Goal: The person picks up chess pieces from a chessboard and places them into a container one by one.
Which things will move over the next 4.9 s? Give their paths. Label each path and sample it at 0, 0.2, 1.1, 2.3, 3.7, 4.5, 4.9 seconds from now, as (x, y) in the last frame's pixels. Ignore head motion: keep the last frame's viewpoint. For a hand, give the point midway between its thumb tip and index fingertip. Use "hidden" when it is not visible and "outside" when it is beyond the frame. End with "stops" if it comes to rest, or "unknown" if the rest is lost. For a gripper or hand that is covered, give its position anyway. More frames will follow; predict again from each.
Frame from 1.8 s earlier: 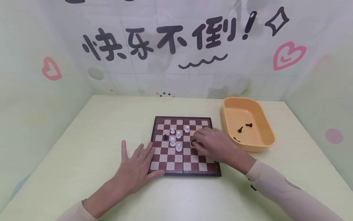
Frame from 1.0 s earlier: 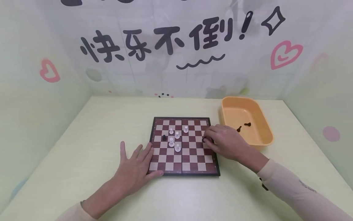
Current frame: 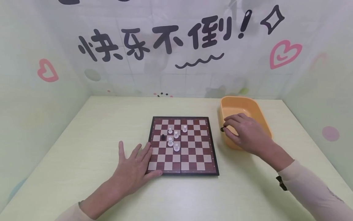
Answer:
black chess piece: (223, 129) (228, 130) (238, 129) hidden (235, 134) stops
right hand: (219, 129) (224, 129) (237, 128) (211, 132) (184, 125) (179, 127) (180, 128)

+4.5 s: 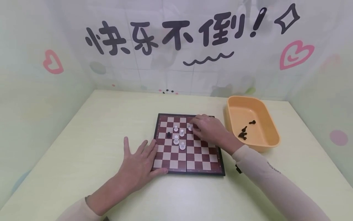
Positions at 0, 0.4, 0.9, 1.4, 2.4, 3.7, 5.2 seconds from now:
small white chess piece: (190, 127) (191, 127) (192, 128) (197, 130) (202, 133) (212, 133) (226, 130)
right hand: (186, 125) (187, 127) (188, 127) (192, 130) (197, 131) (205, 130) (218, 126)

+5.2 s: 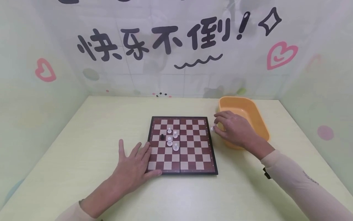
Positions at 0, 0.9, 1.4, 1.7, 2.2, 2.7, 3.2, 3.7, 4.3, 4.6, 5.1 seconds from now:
small white chess piece: (213, 128) (223, 124) (229, 124) (233, 123) (225, 117) stops
right hand: (210, 126) (219, 123) (225, 123) (230, 121) (234, 120) (228, 122) (212, 132) (195, 147) (181, 151) (178, 148) (172, 146)

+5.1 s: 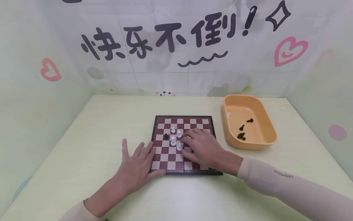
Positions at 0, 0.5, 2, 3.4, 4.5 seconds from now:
white chess piece: (180, 146) (179, 146) (190, 146) (209, 141) (236, 122)
right hand: (176, 145) (174, 145) (186, 145) (205, 140) (234, 123)

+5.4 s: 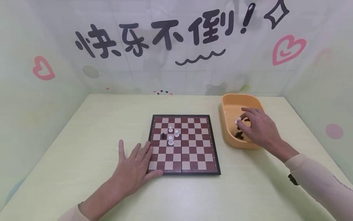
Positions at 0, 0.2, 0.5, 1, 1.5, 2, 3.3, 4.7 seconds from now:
white chess piece: (238, 122) (235, 132) stops
right hand: (234, 122) (236, 120) (237, 121) (230, 125) (222, 128) (212, 128) (181, 130) (165, 138)

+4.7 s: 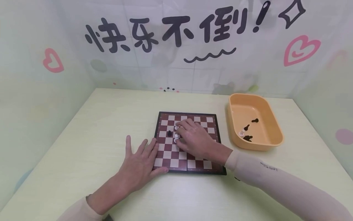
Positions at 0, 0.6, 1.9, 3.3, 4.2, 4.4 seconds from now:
white chess piece: (176, 139) (179, 138) (199, 140) (222, 129) (231, 125) (233, 124)
right hand: (171, 136) (173, 135) (195, 140) (219, 129) (229, 125) (230, 125)

